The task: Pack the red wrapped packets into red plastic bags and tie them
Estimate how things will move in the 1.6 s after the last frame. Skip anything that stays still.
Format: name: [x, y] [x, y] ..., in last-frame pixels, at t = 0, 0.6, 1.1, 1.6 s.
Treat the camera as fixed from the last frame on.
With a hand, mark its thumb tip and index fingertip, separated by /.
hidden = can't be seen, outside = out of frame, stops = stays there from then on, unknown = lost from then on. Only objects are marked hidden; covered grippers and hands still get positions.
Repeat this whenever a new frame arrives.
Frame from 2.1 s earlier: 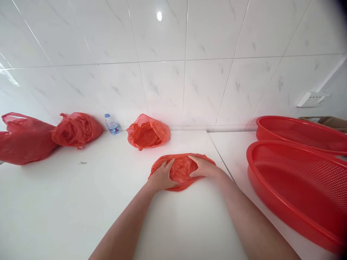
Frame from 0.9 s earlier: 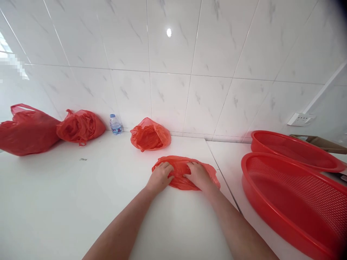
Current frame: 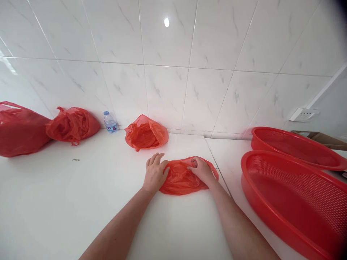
red plastic bag: [184, 177] [181, 174] [180, 174] [179, 171]
left hand: [166, 167]/[169, 165] [162, 164]/[160, 157] [159, 162]/[158, 159] [161, 161]/[159, 159]

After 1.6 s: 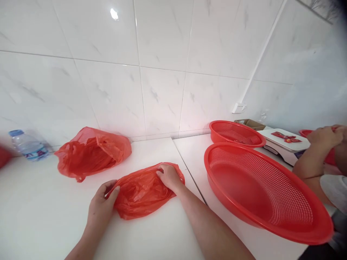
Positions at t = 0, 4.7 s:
red plastic colander basket: [263, 189] [246, 137]
right hand: [159, 172]/[157, 173] [234, 143]/[225, 134]

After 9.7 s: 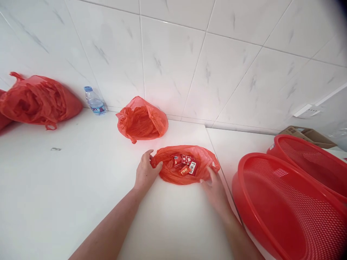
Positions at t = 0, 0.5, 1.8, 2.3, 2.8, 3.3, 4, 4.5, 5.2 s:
left hand: [160, 162]/[153, 151] [147, 152]/[140, 142] [170, 167]/[175, 160] [179, 177]/[184, 165] [174, 173]/[180, 160] [177, 172]/[176, 158] [176, 173]/[178, 164] [175, 170]/[177, 162] [174, 169]/[177, 163]
right hand: [203, 177]/[207, 164] [210, 185]/[215, 167] [188, 161]/[190, 160] [193, 159]/[193, 162] [181, 174]/[182, 175] [183, 173]/[182, 175] [184, 172]/[185, 179] [182, 172]/[182, 177] [181, 173]/[181, 170]

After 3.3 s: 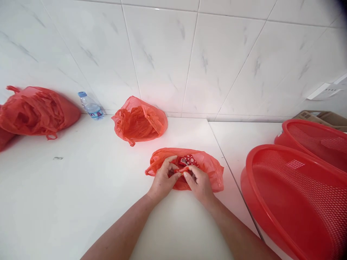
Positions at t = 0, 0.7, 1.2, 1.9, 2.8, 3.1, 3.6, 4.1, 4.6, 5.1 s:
left hand: [179, 172]/[177, 157] [178, 173]/[180, 164] [177, 171]/[179, 161] [176, 169]/[179, 163] [182, 172]/[183, 171] [181, 172]/[179, 177] [172, 166]/[178, 161] [171, 166]/[175, 160] [167, 161]/[172, 158] [172, 166]/[176, 163]
right hand: [186, 173]/[185, 175] [187, 172]/[188, 179] [185, 172]/[185, 177] [183, 174]/[183, 170] [186, 175]/[189, 180] [185, 174]/[190, 182] [187, 170]/[190, 179] [190, 173]/[191, 162] [193, 169]/[190, 169] [191, 168]/[191, 163]

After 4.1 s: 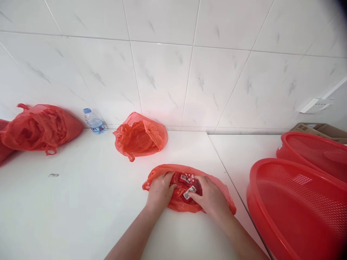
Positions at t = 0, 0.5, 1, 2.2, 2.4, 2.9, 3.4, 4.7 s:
left hand: [172, 183]/[176, 176] [168, 177]/[173, 174] [173, 184]/[177, 180] [176, 184]/[177, 176] [177, 186]/[180, 178] [178, 184]/[177, 178] [176, 186]/[179, 182] [151, 180]/[148, 184]
right hand: [193, 191]/[193, 179] [195, 186]/[192, 187] [194, 185]/[192, 179] [188, 182]/[183, 181] [188, 184]/[183, 179] [185, 186]/[181, 181] [188, 186]/[183, 185] [222, 215]/[227, 220]

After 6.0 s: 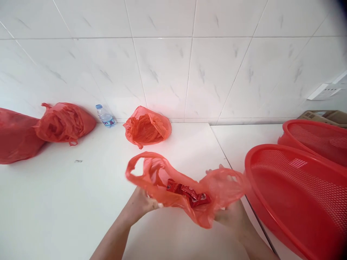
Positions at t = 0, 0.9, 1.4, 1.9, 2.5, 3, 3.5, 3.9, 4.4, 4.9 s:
red plastic bag: [185, 191] [182, 168] [182, 164] [184, 164] [183, 165] [186, 165] [187, 164] [187, 154] [180, 156] [163, 163]
left hand: [166, 202]/[165, 186] [172, 151]/[170, 157] [174, 146]/[171, 151] [183, 156]/[177, 143] [177, 148]/[181, 151] [181, 153]/[184, 153] [177, 153]/[177, 154] [164, 146]/[164, 148] [174, 150]/[170, 142] [165, 164]/[164, 159]

